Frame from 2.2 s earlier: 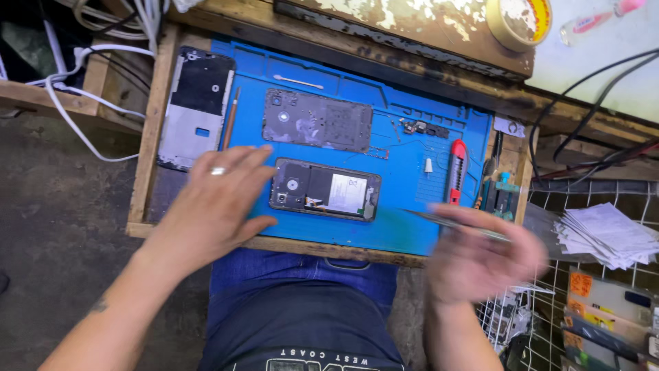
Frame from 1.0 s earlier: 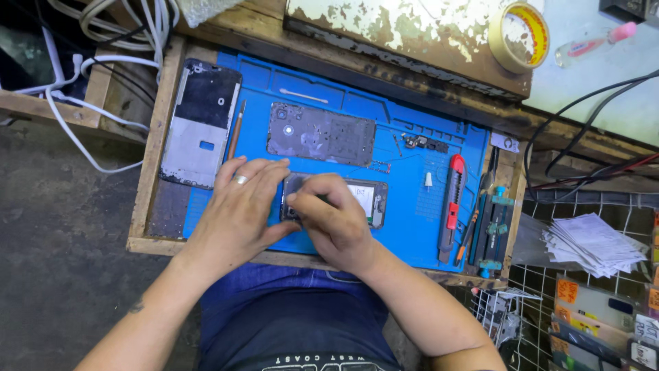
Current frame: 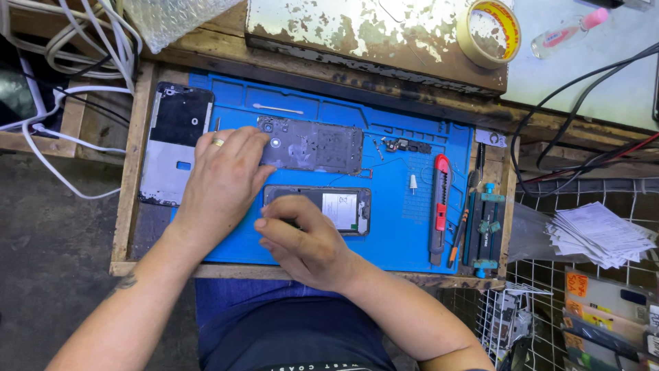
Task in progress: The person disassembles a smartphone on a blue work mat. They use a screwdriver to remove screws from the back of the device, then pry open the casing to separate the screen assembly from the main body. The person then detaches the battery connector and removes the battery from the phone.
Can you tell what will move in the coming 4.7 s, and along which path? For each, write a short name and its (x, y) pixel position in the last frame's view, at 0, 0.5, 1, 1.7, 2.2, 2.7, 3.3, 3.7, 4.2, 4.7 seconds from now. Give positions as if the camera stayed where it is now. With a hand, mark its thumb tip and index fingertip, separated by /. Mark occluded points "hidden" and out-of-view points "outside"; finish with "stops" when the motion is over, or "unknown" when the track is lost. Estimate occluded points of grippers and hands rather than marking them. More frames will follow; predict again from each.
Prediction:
silver precision screwdriver: hidden hidden (296, 209) (293, 194) hidden hidden hidden (289, 188) (322, 192) (292, 205)
left hand: (271, 172)/(265, 138) (259, 170)/(256, 138) (265, 228)/(266, 208) (262, 169)/(265, 150) (254, 199)/(253, 183) (258, 210)/(256, 187) (254, 206)/(251, 193) (261, 210)/(256, 194) (292, 150)/(296, 138) (262, 187)/(261, 164)
right hand: (274, 233)/(257, 224) (274, 220)/(264, 201) (297, 214)/(302, 193) (286, 201)/(295, 179) (273, 201)/(260, 184) (263, 210)/(248, 191) (270, 203)/(255, 181) (288, 192)/(294, 165) (312, 199)/(341, 173) (288, 213)/(292, 190)

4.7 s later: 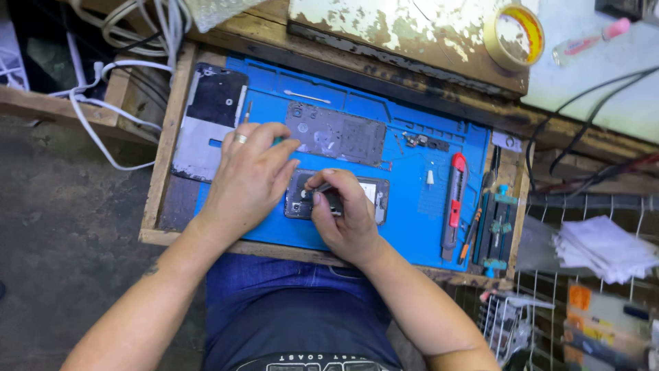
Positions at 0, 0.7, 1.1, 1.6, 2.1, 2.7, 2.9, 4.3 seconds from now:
left hand: (297, 168)/(299, 146) (285, 187)/(287, 171) (289, 195)/(291, 177) (292, 205)/(298, 191) (284, 201)/(286, 189) (298, 168)/(309, 108) (303, 155)/(263, 75) (280, 170)/(298, 151)
right hand: (318, 196)/(328, 171) (318, 196)/(323, 179) (305, 206)/(305, 192) (309, 209)/(300, 196) (309, 210)/(304, 189) (307, 214)/(309, 199) (308, 217)/(312, 195) (324, 220)/(349, 205)

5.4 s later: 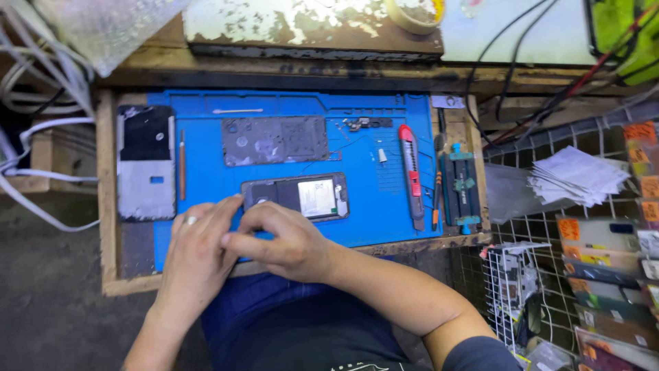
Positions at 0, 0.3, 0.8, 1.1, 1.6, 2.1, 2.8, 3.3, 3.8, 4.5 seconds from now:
left hand: (241, 241)/(239, 198) (239, 239)/(236, 200) (228, 233)/(224, 207) (232, 237)/(227, 214) (262, 249)/(256, 232) (256, 224)/(257, 205) (265, 157)/(257, 152) (238, 206)/(232, 195) (245, 234)/(239, 213) (250, 233)/(246, 214)
right hand: (248, 247)/(222, 241) (248, 246)/(223, 237) (251, 237)/(228, 227) (249, 236)/(225, 220) (281, 248)/(253, 238) (284, 212)/(283, 192) (277, 227)/(278, 208) (267, 251)/(246, 246) (267, 244)/(249, 235) (267, 238)/(252, 220)

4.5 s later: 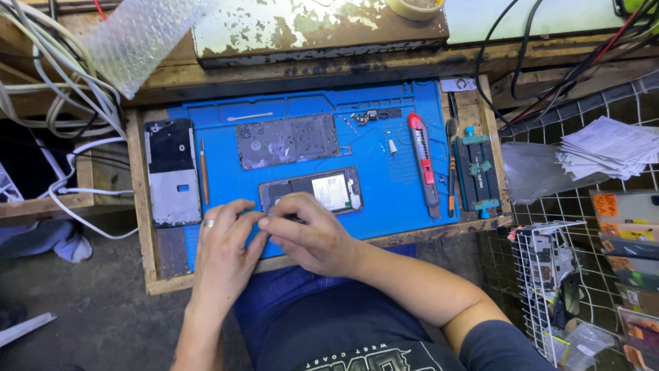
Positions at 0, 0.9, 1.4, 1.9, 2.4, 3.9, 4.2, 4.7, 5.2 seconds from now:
smartphone with exposed battery: (311, 195) (311, 195) (318, 195) (319, 201) (325, 186) (330, 184) (312, 152) (313, 151) (315, 157)
silver precision screwdriver: hidden (365, 169) (391, 183) (413, 195) hidden hidden (407, 190) stops
left hand: (264, 235)/(259, 216) (279, 165)/(278, 152) (292, 228)/(281, 182) (292, 234)/(279, 192) (281, 212)/(237, 178) (263, 174)/(300, 152) (335, 175)/(292, 125) (342, 174)/(289, 118) (341, 173)/(292, 121)
right hand: (280, 238)/(262, 222) (351, 184)/(385, 151) (407, 180)/(408, 149) (396, 189)/(398, 163) (376, 199)/(377, 186) (372, 194)/(375, 178) (342, 214)/(343, 189) (344, 207)/(337, 187) (340, 208)/(334, 176)

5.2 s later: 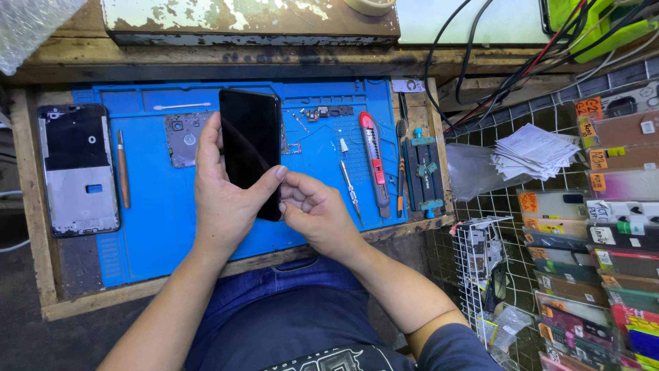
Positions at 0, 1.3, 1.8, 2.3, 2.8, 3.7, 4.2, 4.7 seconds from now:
smartphone with exposed battery: (252, 153) (243, 157) (261, 167) (264, 162) (273, 187) (254, 186) (235, 163) (233, 162)
left hand: (281, 171)/(222, 112) (267, 164)/(222, 112) (285, 175)/(236, 119) (294, 188)/(229, 124) (283, 212)/(255, 150) (258, 211)/(256, 150) (250, 159)/(216, 141) (260, 153)/(186, 122)
right hand: (283, 208)/(275, 174) (273, 189)/(273, 140) (292, 145)/(288, 105) (309, 141)/(293, 123) (323, 182)/(290, 146) (317, 179)/(303, 159) (301, 205)/(295, 187) (296, 203)/(290, 184)

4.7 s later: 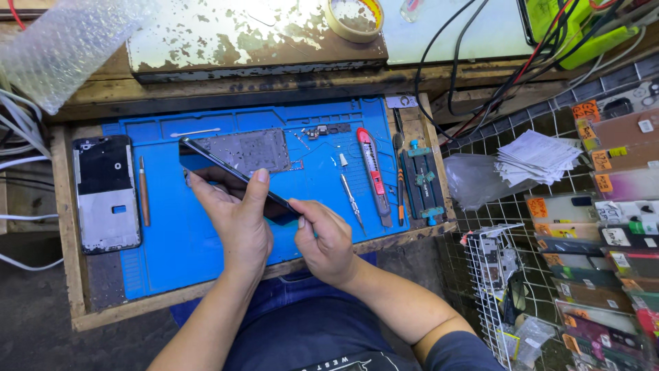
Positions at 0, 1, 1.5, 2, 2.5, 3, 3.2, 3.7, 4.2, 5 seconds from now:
smartphone with exposed battery: (242, 182) (243, 181) (240, 184) (224, 172) (238, 171) (242, 176) (243, 176) (242, 180) (243, 183) (247, 187)
silver precision screwdriver: (352, 203) (352, 203) (352, 203) (342, 198) (322, 215) (287, 218) (290, 212) (303, 181) (316, 161) (315, 170)
left hand: (265, 173)/(200, 150) (268, 183)/(203, 142) (267, 181)/(207, 141) (179, 149)/(242, 132) (191, 152)/(257, 136) (186, 153)/(262, 138) (192, 154)/(262, 138) (195, 156)/(260, 140) (198, 157)/(263, 143) (204, 159)/(266, 148)
right hand: (301, 218)/(294, 200) (289, 223)/(275, 188) (280, 222)/(271, 186) (342, 206)/(344, 186) (325, 220)/(343, 194) (298, 228)/(313, 210) (302, 221)/(320, 206) (313, 193)/(335, 182) (320, 172)/(343, 160) (320, 179)/(341, 166)

